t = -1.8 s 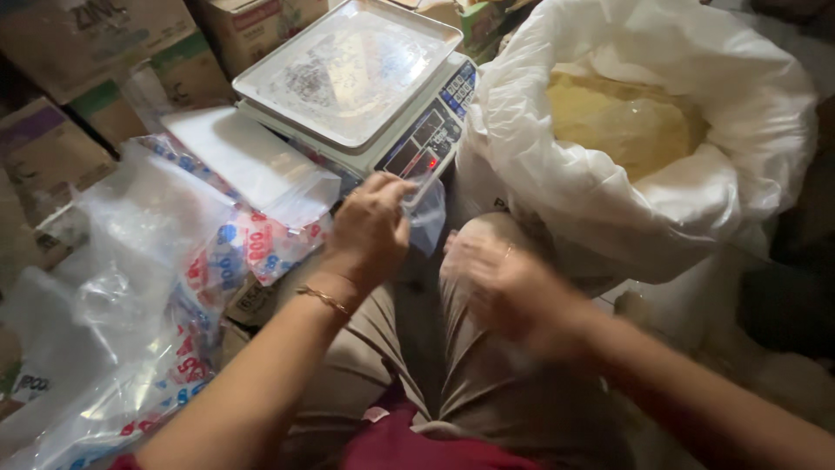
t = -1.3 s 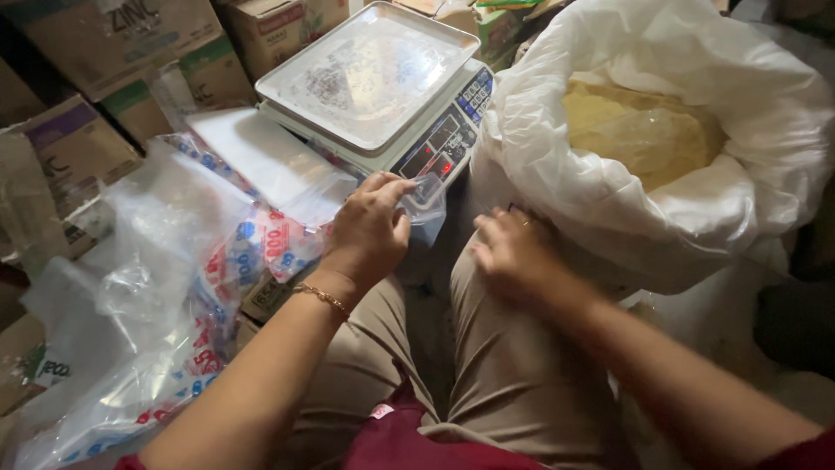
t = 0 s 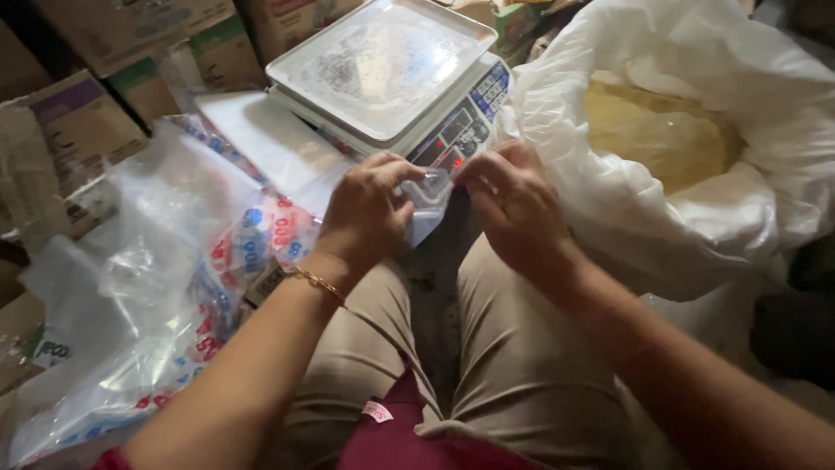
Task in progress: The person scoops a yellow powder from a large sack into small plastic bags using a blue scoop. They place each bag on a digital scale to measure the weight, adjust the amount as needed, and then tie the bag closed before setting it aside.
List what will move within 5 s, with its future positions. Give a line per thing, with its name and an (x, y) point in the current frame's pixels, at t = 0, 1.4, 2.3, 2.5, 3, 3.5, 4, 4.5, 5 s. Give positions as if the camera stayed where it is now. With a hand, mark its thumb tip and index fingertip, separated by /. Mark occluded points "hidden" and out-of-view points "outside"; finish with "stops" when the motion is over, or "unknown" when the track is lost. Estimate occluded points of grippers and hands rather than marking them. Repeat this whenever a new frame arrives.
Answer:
small clear plastic bag: (428, 202) (481, 162) (447, 123) (455, 120) (455, 134) (455, 133) (447, 73) (502, 30) (670, 68)
clear plastic scooping container: (656, 137) (634, 125) (677, 114) (689, 110) (678, 143) (635, 121) (617, 94) (677, 100) (831, 30)
left hand: (408, 198)/(419, 179) (447, 144)/(474, 116) (404, 112)/(422, 79) (408, 119)/(427, 82) (413, 121)/(432, 94) (416, 127)/(432, 99) (393, 65)/(408, 28) outside outside
right hand: (472, 192)/(466, 188) (614, 169)/(635, 99) (703, 157)/(715, 93) (725, 154)/(765, 90) (693, 184)/(718, 132) (645, 149)/(655, 129) (603, 119)/(602, 117) (694, 142)/(690, 132) (829, 88)/(811, 86)

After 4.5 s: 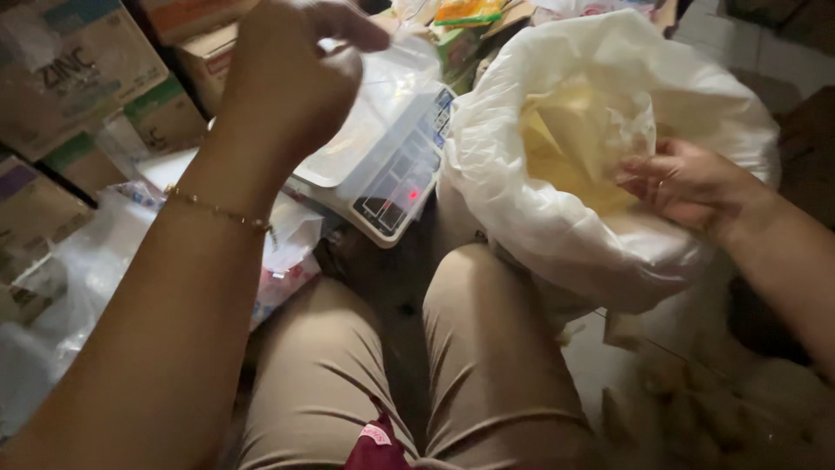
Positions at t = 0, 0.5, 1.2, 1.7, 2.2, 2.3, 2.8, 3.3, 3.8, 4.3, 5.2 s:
small clear plastic bag: (398, 98) (587, 98) (590, 130) (574, 122) (585, 124) (585, 125) (577, 131) (552, 132) (562, 126) (570, 116) outside
clear plastic scooping container: (598, 128) (674, 58) (699, 53) (726, 16) (723, 8) (724, 6) (717, 7) (699, 51) (622, 60) (618, 91) (610, 142)
left hand: (354, 46)/(381, 31) outside/(560, 11) (567, 78)/(564, 78) (598, 58)/(597, 48) (606, 65)/(593, 54) (590, 61)/(579, 63) (595, 75)/(575, 70) (561, 79)/(543, 77) (567, 81)/(546, 77) (591, 60)/(567, 49) (448, 123)/(424, 91)
right hand: (627, 159)/(624, 147) (735, 105)/(721, 101) (819, 74)/(806, 34) outside outside outside outside (806, 64)/(786, 65) (678, 68)/(666, 17) (621, 73)/(627, 88) outside

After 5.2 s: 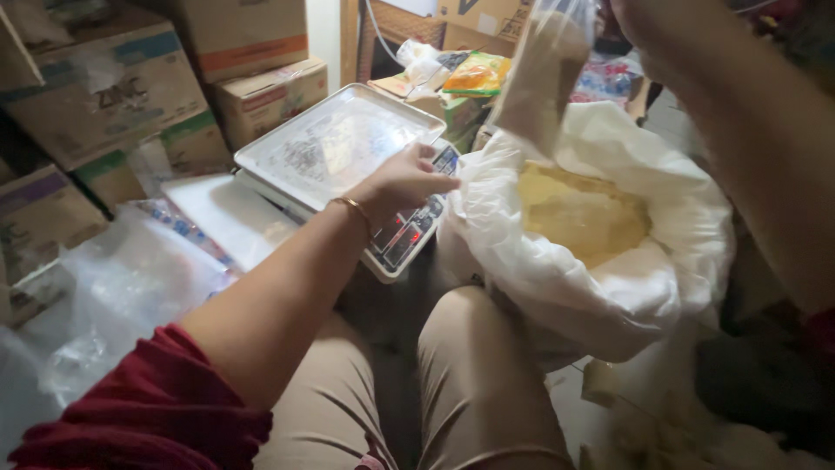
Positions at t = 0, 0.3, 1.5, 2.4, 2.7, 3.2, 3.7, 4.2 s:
small clear plastic bag: (541, 81) (384, 101) (335, 162) stops
blue plastic scoop: hidden hidden hidden hidden hidden (524, 228) (557, 197) (592, 116)
left hand: (455, 183)/(435, 155) (410, 155)/(344, 89) (310, 183)/(309, 148) (421, 256)/(415, 200) (439, 289)/(436, 232) (433, 277)/(429, 224) (419, 265)/(411, 207) (365, 220)/(354, 163)
right hand: (586, 5)/(592, 28) (399, 32)/(412, 60) (370, 151)/(366, 164) (537, 239)/(537, 238) (525, 241)/(524, 238) (524, 239)/(529, 246) (576, 227)/(588, 224) (647, 137)/(638, 157)

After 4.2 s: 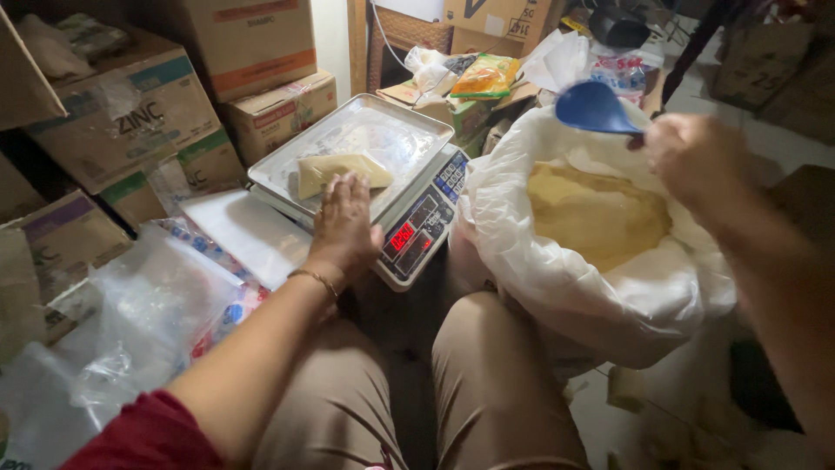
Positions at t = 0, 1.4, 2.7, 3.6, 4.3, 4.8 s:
blue plastic scoop: (598, 111) (394, 170) (408, 175) (537, 108) (597, 189) (475, 110)
left hand: (374, 227)/(360, 172) (323, 177)/(333, 160) (356, 197)/(337, 152) (356, 241)/(329, 194) (371, 247)/(352, 199) (373, 246)/(357, 208)
right hand: (656, 130)/(648, 151) (422, 193)/(412, 187) (437, 193)/(429, 195) (586, 139)/(574, 137) (646, 205)/(630, 206) (525, 135)/(521, 139)

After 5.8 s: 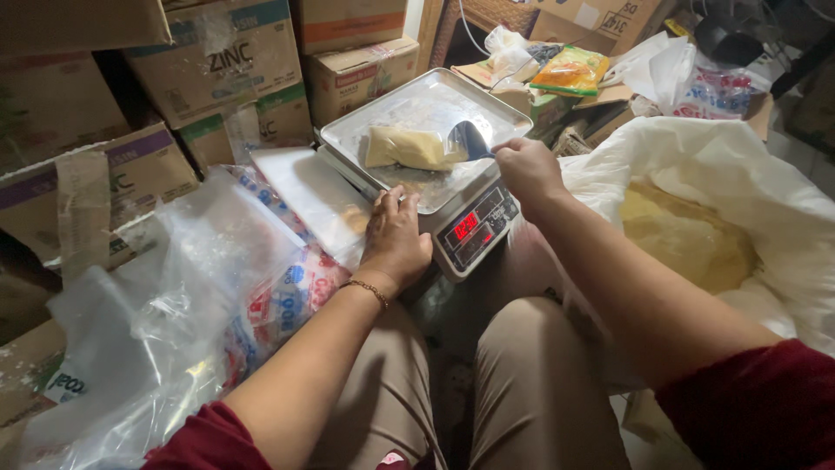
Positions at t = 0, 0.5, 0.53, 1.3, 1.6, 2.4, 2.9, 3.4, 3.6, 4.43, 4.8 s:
blue plastic scoop: (472, 142) (491, 159) (493, 158) (518, 159) (526, 160) (579, 100) (683, 183) (614, 231) (622, 225) (679, 132) (534, 127)
left hand: (426, 236)/(413, 194) (429, 238)/(416, 196) (429, 238)/(416, 196) (433, 244)/(420, 202) (430, 247)/(418, 204) (439, 247)/(425, 203) (469, 265)/(467, 215) (552, 284)/(574, 224) (558, 293)/(581, 231) (518, 288)/(525, 231) (467, 281)/(468, 245)
right hand: (502, 156)/(490, 151) (524, 176)/(520, 181) (525, 178)/(521, 182) (542, 187)/(535, 178) (551, 190)/(543, 180) (625, 152)/(614, 138) (727, 225)/(712, 218) (624, 235)/(614, 236) (646, 232)/(639, 239) (749, 186)/(735, 196) (572, 160)/(570, 163)

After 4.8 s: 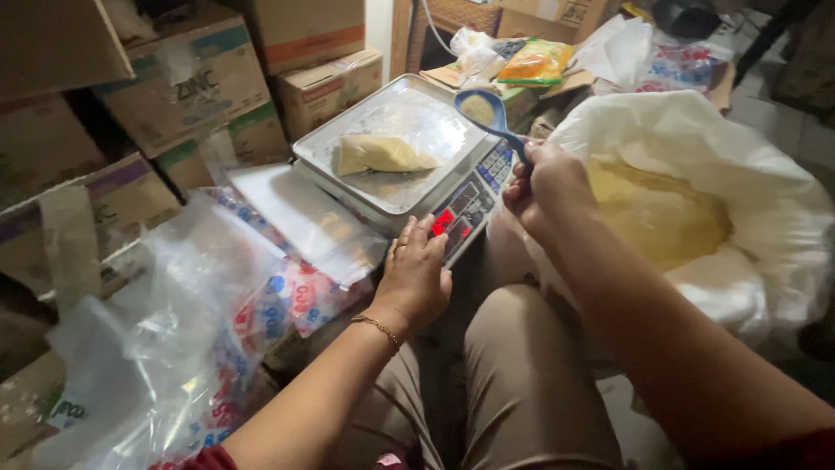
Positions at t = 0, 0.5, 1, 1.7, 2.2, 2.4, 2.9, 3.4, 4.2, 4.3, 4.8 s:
blue plastic scoop: (489, 116) (458, 151) (454, 147) (603, 101) (612, 193) (603, 204) (602, 203) (601, 204) (600, 206) (601, 204) (650, 114)
left hand: (443, 273)/(441, 238) (420, 278)/(412, 240) (416, 278)/(409, 241) (434, 278)/(430, 244) (454, 285)/(452, 251) (456, 288)/(453, 254) (458, 293)/(457, 260) (455, 296)/(454, 265) (455, 298)/(453, 271) stops
right hand: (530, 144)/(528, 148) (489, 166)/(478, 165) (487, 163)/(477, 159) (665, 138)/(655, 144) (661, 214)/(650, 216) (637, 218)/(627, 227) (635, 219)/(623, 225) (633, 220)/(621, 229) (635, 221)/(630, 237) (640, 219)/(633, 233) (711, 149)/(699, 161)

